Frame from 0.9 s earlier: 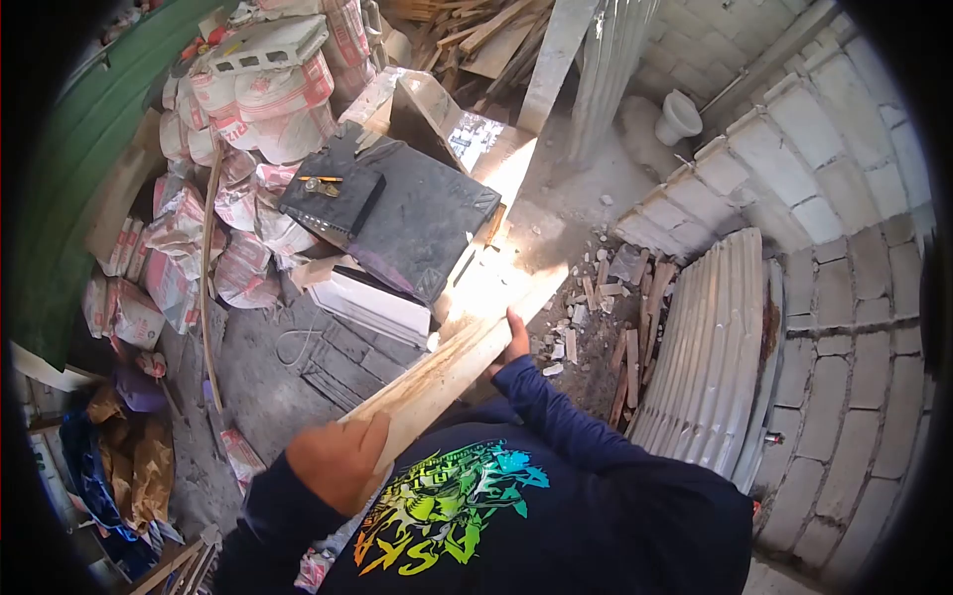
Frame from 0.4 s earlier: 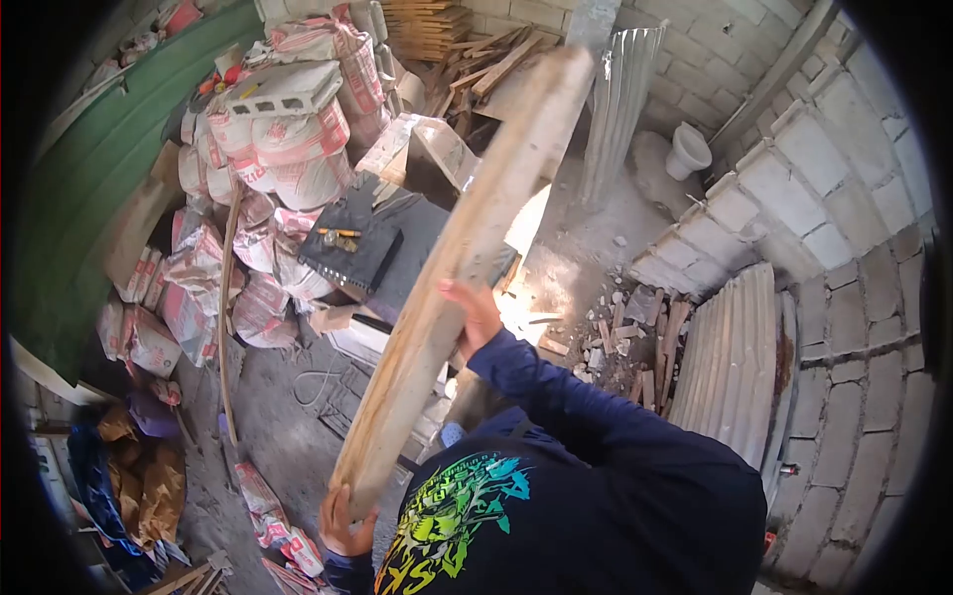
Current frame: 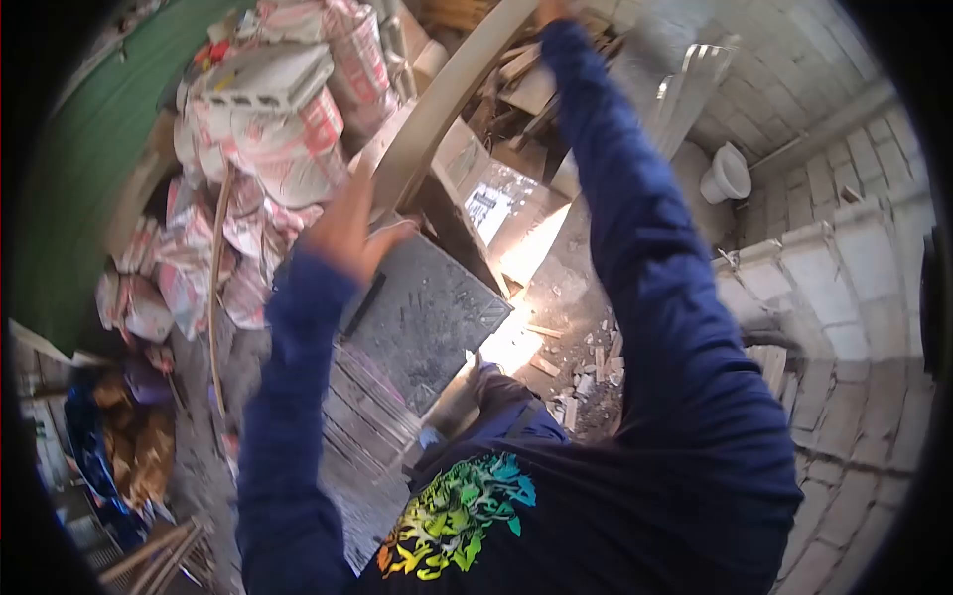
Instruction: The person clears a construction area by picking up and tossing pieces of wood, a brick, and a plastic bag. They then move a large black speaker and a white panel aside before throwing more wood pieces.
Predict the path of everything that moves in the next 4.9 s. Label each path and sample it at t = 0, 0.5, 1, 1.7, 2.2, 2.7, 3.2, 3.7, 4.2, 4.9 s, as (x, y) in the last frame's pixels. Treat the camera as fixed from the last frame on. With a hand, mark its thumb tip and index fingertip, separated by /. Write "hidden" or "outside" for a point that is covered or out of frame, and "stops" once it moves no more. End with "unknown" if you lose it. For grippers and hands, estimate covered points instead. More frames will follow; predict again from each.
cardboard box with white label: (469, 190) (452, 174) (451, 179) (451, 133) stops
left hand: (386, 219)/(355, 169) (369, 439)/(350, 420) (410, 544)/(396, 539) (388, 509)/(382, 502) (340, 445)/(336, 437) (374, 475)/(368, 469) (461, 494)/(458, 482) (403, 493)/(409, 483) (572, 519)/(571, 511) (532, 540)/(536, 532)
right hand: (522, 24)/(516, 33) (459, 202)/(478, 186) (470, 206)/(483, 198) (518, 222)/(534, 186) (614, 469)/(619, 466) (542, 559)/(545, 554) outside outside outside (379, 587)/(374, 579)

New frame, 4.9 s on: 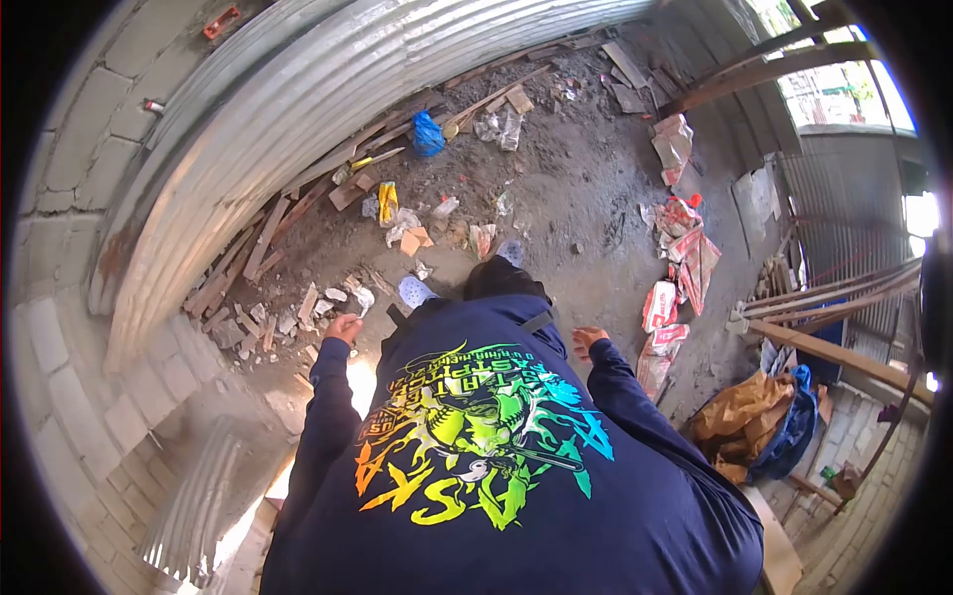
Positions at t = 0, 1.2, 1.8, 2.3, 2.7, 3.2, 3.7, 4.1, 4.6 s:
left hand: (357, 321)/(353, 315) (448, 306)/(442, 304) (448, 278)/(438, 290) (648, 265)/(651, 271) (654, 295)/(651, 296) (668, 268)/(669, 266) (669, 306)/(661, 313) (655, 283)/(644, 286) (591, 287)/(589, 290)
right hand: (575, 326)/(576, 327) (617, 147)/(608, 151) (567, 81)/(563, 89) (526, 84)/(503, 83) (562, 135)/(546, 131) (562, 131)/(547, 133) (595, 151)/(589, 146) (588, 130)/(581, 130) (542, 86)/(536, 85)

